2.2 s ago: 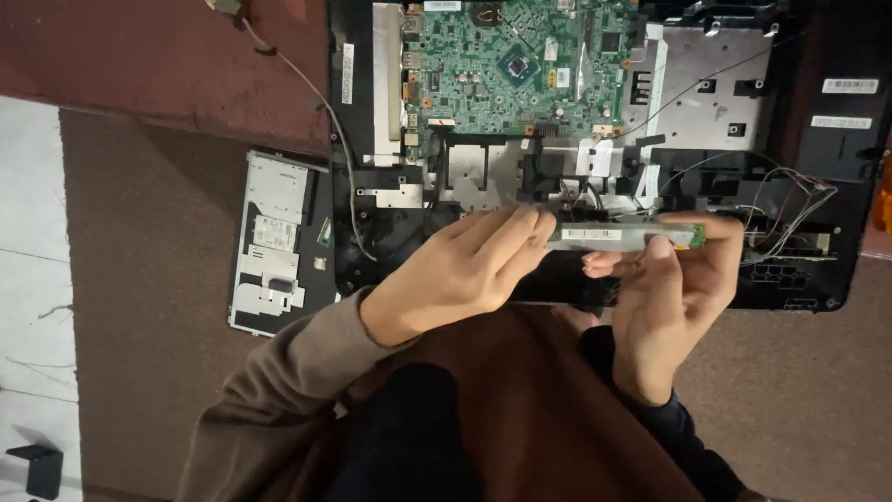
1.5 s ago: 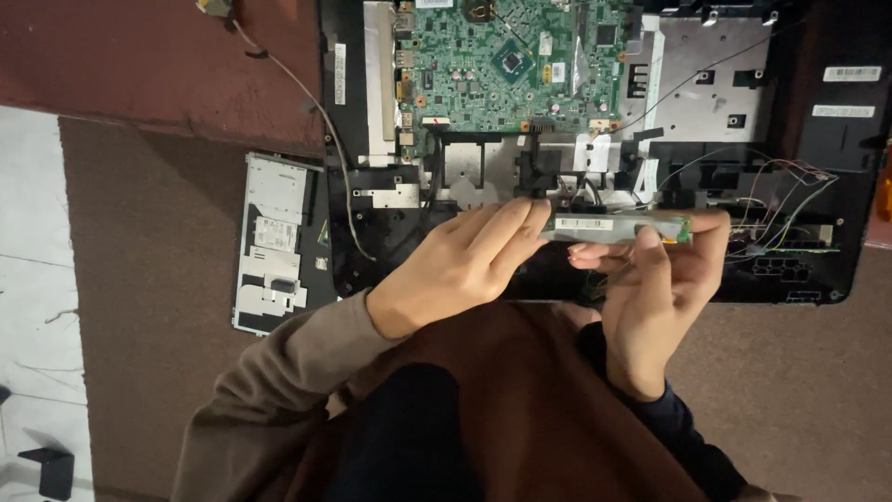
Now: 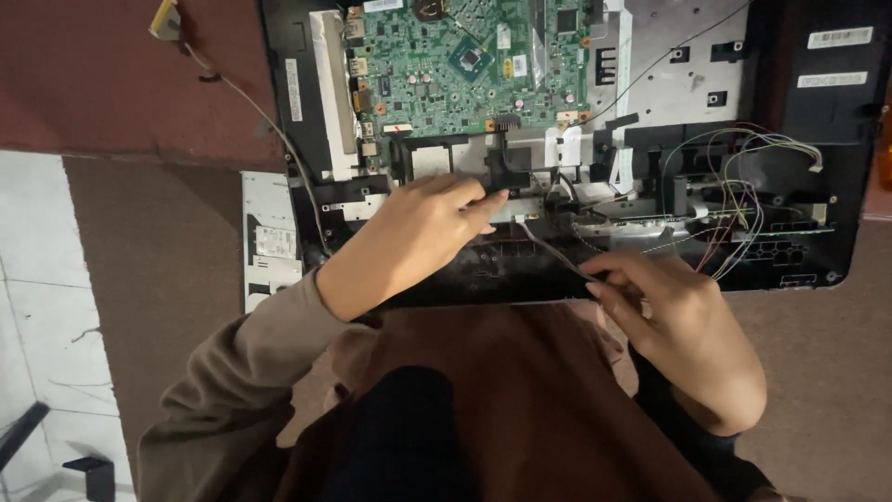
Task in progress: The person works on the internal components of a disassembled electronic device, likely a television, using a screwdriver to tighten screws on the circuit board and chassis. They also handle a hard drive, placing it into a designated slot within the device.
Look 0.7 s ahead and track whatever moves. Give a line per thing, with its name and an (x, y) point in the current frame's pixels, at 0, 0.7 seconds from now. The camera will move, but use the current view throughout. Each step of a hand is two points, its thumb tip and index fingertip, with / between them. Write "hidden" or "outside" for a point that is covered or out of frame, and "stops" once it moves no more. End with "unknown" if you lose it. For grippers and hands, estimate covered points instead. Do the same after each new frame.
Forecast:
left hand: (478, 226)/(500, 193) (471, 213)/(480, 216)
right hand: (597, 292)/(589, 268) (539, 253)/(534, 204)

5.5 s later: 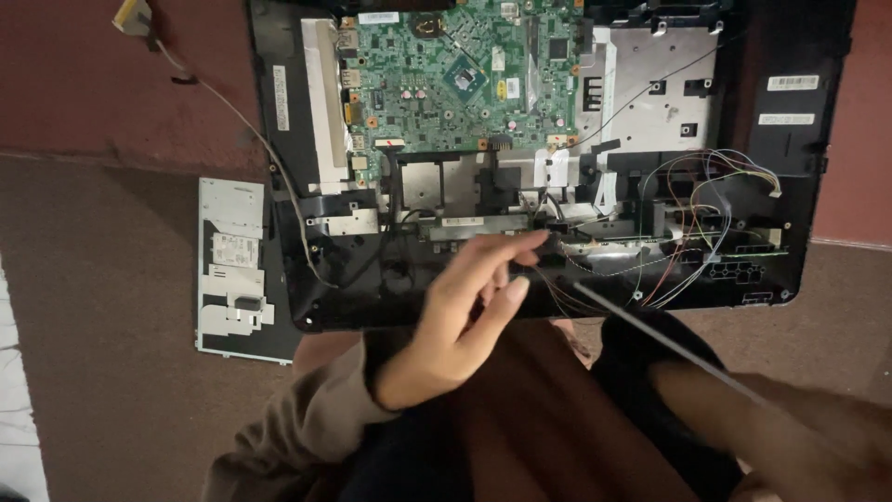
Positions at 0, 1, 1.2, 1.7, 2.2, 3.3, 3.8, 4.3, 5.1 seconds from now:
orange-handled screwdriver: (753, 395) (709, 255) (688, 249) (681, 238) (731, 301) hidden (679, 168) (653, 162) (667, 231)
left hand: (522, 283)/(537, 237) (480, 231)/(490, 236) (481, 235)/(493, 234) (485, 231)/(493, 231) (401, 219)/(465, 175) (447, 237)/(423, 231) (509, 237)/(489, 172) (543, 231)/(575, 236) (557, 261)/(595, 262)
right hand: (712, 476)/(664, 373) (859, 361)/(781, 314) (871, 367)/(767, 298) (841, 338)/(749, 285) (698, 391)/(712, 349) unknown

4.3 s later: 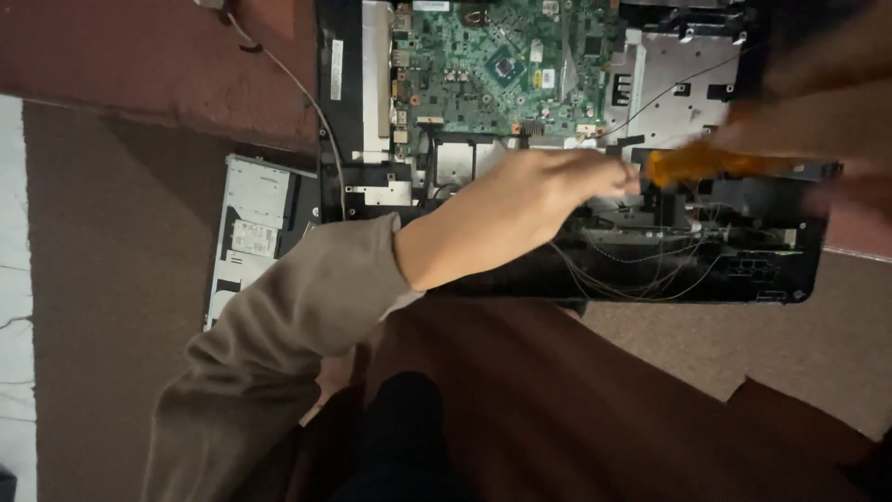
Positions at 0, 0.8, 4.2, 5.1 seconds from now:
orange-handled screwdriver: (676, 166) (692, 220) hidden (684, 294)
left hand: (585, 189)/(617, 191) (595, 220)/(633, 219) (538, 270)/(548, 285) (474, 244)/(467, 188)
right hand: (734, 150)/(723, 157) (725, 256)/(699, 235) unknown

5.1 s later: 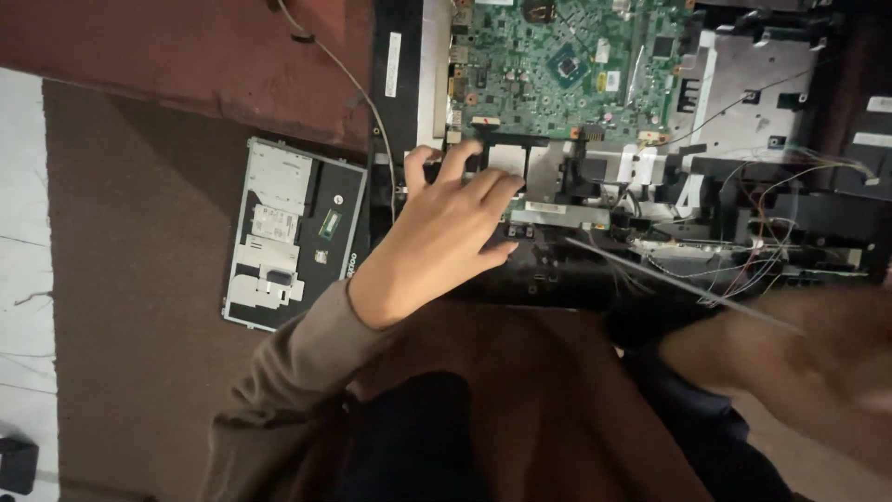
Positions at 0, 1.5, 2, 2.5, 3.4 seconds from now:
orange-handled screwdriver: (767, 319) (750, 264) (677, 300) (640, 274) hidden
left hand: (513, 243)/(510, 185) (510, 240)/(512, 186) (514, 242)/(518, 184) (539, 245)/(536, 227) (535, 233)/(545, 235)
right hand: (828, 366)/(863, 426) (714, 228)/(723, 238) (717, 303)/(650, 294) (652, 336)/(601, 278) unknown

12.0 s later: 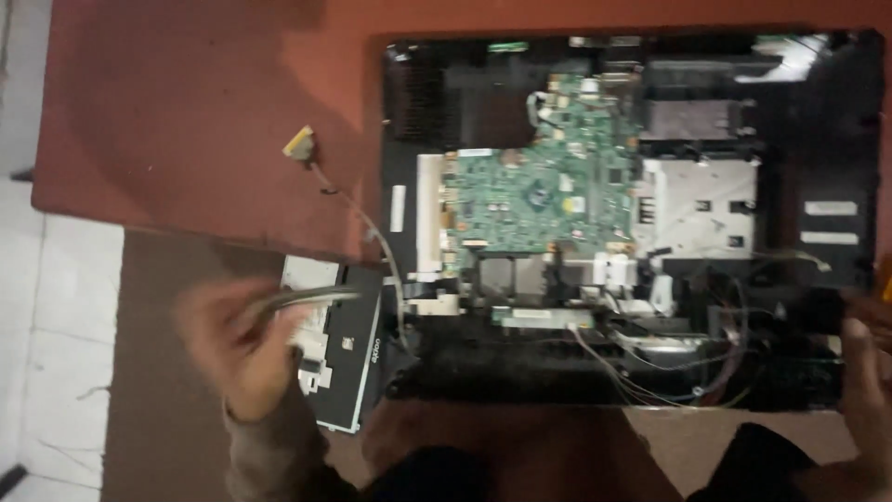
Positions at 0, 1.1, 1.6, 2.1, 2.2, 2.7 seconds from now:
green RAM module: (304, 297) (559, 211) (546, 252) (580, 195) stops
left hand: (312, 304)/(243, 292) (572, 183)/(580, 158) (564, 229)/(577, 215) (593, 166)/(581, 140) (593, 169)/(583, 146) (593, 167)/(576, 148)
right hand: (851, 321)/(848, 298) (838, 351)/(829, 324) (841, 345)/(828, 320) (833, 347)/(823, 321) stops

